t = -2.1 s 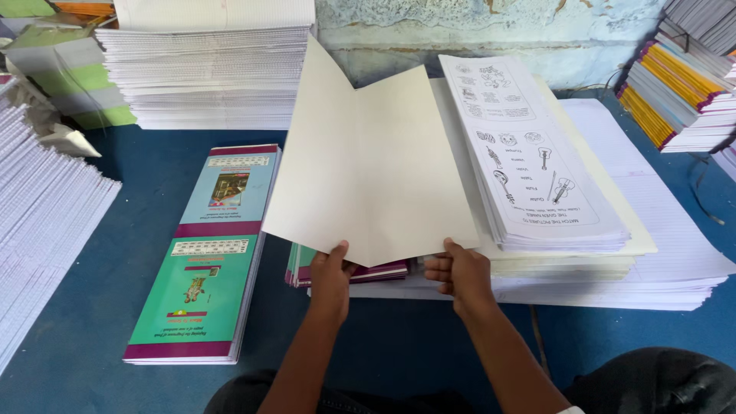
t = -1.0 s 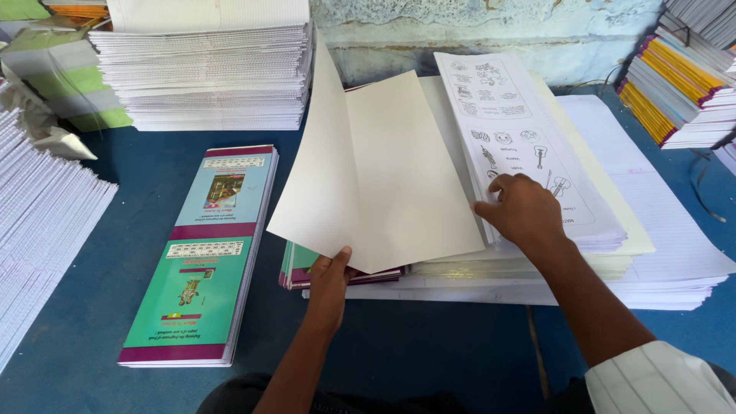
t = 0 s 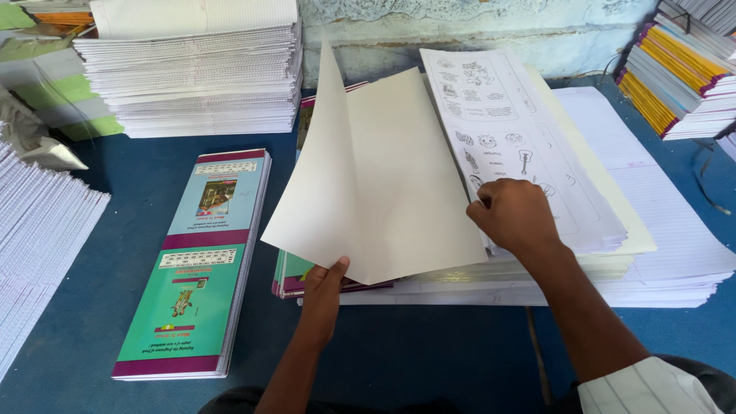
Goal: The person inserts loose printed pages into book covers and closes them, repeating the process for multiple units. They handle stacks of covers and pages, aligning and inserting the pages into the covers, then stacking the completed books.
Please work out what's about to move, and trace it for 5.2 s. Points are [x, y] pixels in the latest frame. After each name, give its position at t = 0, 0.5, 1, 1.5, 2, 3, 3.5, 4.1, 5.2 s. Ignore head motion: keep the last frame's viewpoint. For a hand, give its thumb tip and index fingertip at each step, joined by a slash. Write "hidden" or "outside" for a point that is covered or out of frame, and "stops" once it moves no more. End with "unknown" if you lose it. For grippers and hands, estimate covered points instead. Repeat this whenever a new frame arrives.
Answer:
green and blue book cover: [362, 184] [360, 184] [361, 184] [361, 183] [359, 186] [354, 188] [334, 199] [343, 183] [387, 171]
bunch of printed pages: [504, 145] [494, 146] [488, 149] [487, 151] [488, 151] [455, 149] [405, 168] [401, 176] hidden
left hand: [345, 259]/[358, 265] [346, 258]/[357, 267] [344, 259]/[357, 267] [346, 256]/[357, 269] [346, 257]/[359, 264] [346, 257]/[358, 260] [351, 260]/[363, 259] [361, 264]/[367, 257] [363, 284]/[375, 261]
right hand: [477, 205]/[492, 217] [507, 194]/[564, 195] [498, 199]/[555, 200] [502, 203]/[544, 206] [516, 191]/[554, 186] [485, 168]/[491, 152] [436, 180]/[442, 164] [423, 191]/[434, 169] [424, 193]/[449, 181]

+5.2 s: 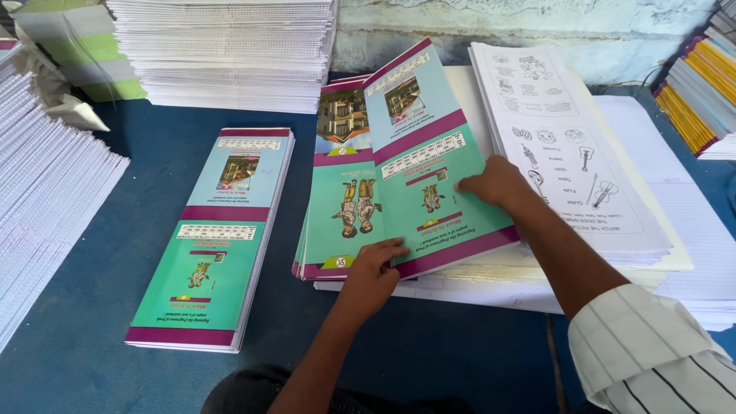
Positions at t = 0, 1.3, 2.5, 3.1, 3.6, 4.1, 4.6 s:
green and blue book cover: [425, 161] [422, 164] [456, 187] [457, 194] [459, 197] [455, 200] [448, 194]
left hand: [391, 273]/[405, 250] [375, 181]/[375, 177] [405, 242]/[401, 221] [408, 256]/[400, 231] [408, 259]/[398, 233] [405, 257]/[400, 239] [404, 280]/[397, 256]
right hand: [459, 187]/[484, 178] [479, 221]/[472, 195] [501, 216]/[500, 184] [498, 233]/[498, 204] [499, 237]/[501, 205] [502, 229]/[502, 203] [496, 240]/[496, 217]

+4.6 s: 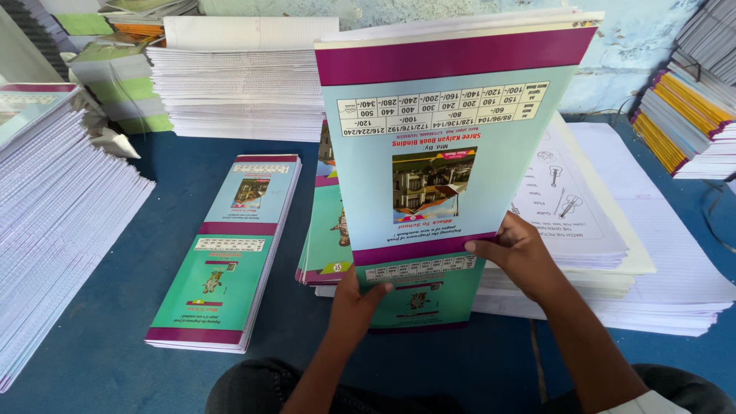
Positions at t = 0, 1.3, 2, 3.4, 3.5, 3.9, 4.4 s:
green and blue book cover: [428, 207] [350, 156] [232, 168] [229, 241] stops
left hand: [390, 283]/[385, 263] [305, 204]/[282, 160] [189, 209]/[170, 169] [188, 258]/[184, 242] [192, 257]/[181, 239] [201, 258]/[185, 257] [204, 260]/[181, 240]
right hand: [470, 246]/[470, 226] [391, 188]/[389, 165] [269, 190]/[269, 173] [246, 242]/[254, 231] [245, 243]/[252, 229] [232, 254]/[240, 252] [232, 257]/[242, 256]

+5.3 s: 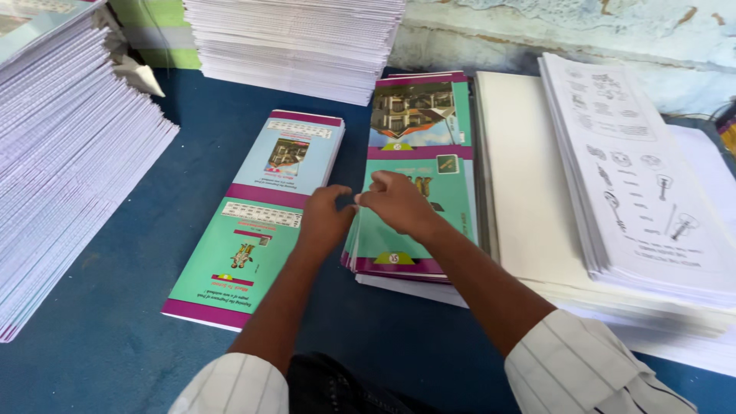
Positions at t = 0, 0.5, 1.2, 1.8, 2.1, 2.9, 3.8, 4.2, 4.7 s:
green and blue book cover: [419, 164] [420, 170] [418, 176] [419, 181] [419, 182] [422, 175] [456, 183] [463, 176] [453, 174]
left hand: [354, 208]/[347, 189] [379, 240]/[370, 228] [359, 244]/[354, 227] [362, 234]/[357, 225] [363, 232]/[355, 222] [370, 219]/[395, 200] [404, 212]/[438, 203] [366, 219]/[391, 215] [405, 231]/[397, 236]
right hand: [359, 200]/[378, 198] [422, 256]/[429, 237] [407, 263]/[426, 237] [406, 297]/[424, 252] [408, 295]/[427, 247] [422, 277]/[430, 246] [498, 243]/[501, 279] [512, 246]/[502, 263] [494, 250]/[484, 272]

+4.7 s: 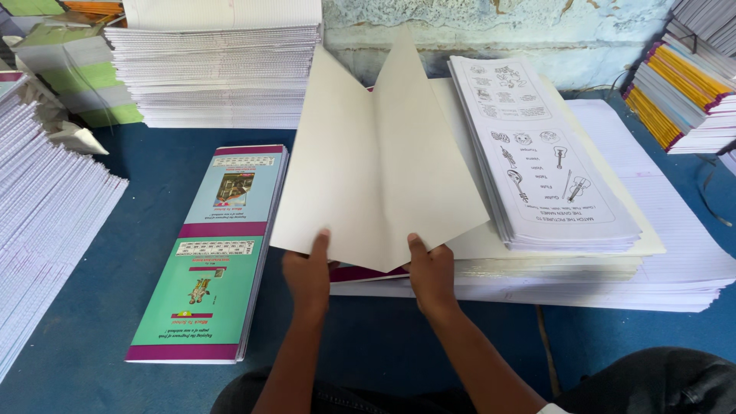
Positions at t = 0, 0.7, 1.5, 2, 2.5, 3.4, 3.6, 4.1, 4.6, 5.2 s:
green and blue book cover: [377, 173] [359, 174] [360, 175] [367, 175] stops
bunch of printed pages: [532, 147] [532, 147] [532, 147] [532, 147] [535, 143] [525, 148] [524, 150] [515, 154] [504, 155] [501, 155]
left hand: [324, 232]/[325, 237] [352, 244]/[345, 233] [368, 263]/[357, 242] [371, 264]/[359, 245] stops
right hand: [410, 234]/[406, 255] [410, 236]/[398, 239] [423, 259]/[437, 283] [468, 216]/[487, 242] [505, 193]/[518, 193] [498, 210]/[503, 206] [511, 200]/[516, 202] [537, 203]/[584, 194] [535, 206]/[563, 210] [538, 205]/[565, 205]

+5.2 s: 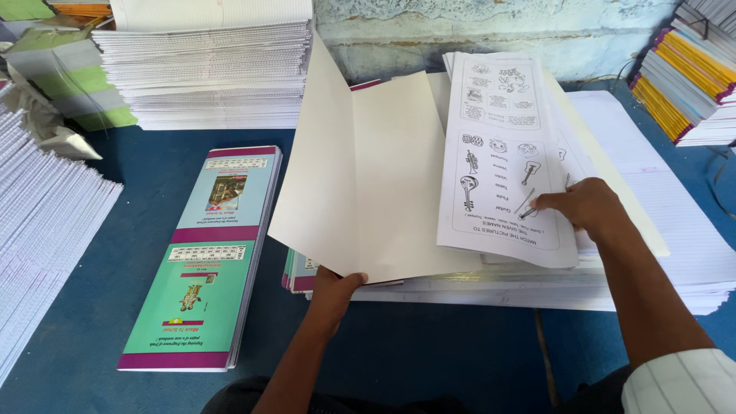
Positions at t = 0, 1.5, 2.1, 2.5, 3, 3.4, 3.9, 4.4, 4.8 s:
green and blue book cover: [360, 181] [359, 183] [356, 184] [345, 185] [332, 188] [332, 189] [372, 169] [389, 172] [386, 171]
bunch of printed pages: [501, 156] [489, 150] [455, 158] [428, 165] [406, 172] [405, 173] [424, 175] [444, 263] [450, 270]
left hand: [364, 277]/[353, 259] [364, 278]/[354, 258] [364, 277]/[356, 257] [361, 272]/[364, 258] [359, 264]/[366, 256] [360, 264]/[368, 258] [356, 258]/[363, 244] [364, 265]/[359, 241] [355, 266]/[347, 237]
right hand: [538, 211]/[567, 210] [523, 190]/[533, 169] [489, 192]/[492, 172] [461, 190]/[462, 174] [441, 199]/[445, 180] [440, 198]/[442, 183] [435, 204]/[436, 188] [432, 194]/[431, 188] [446, 169]/[440, 197]

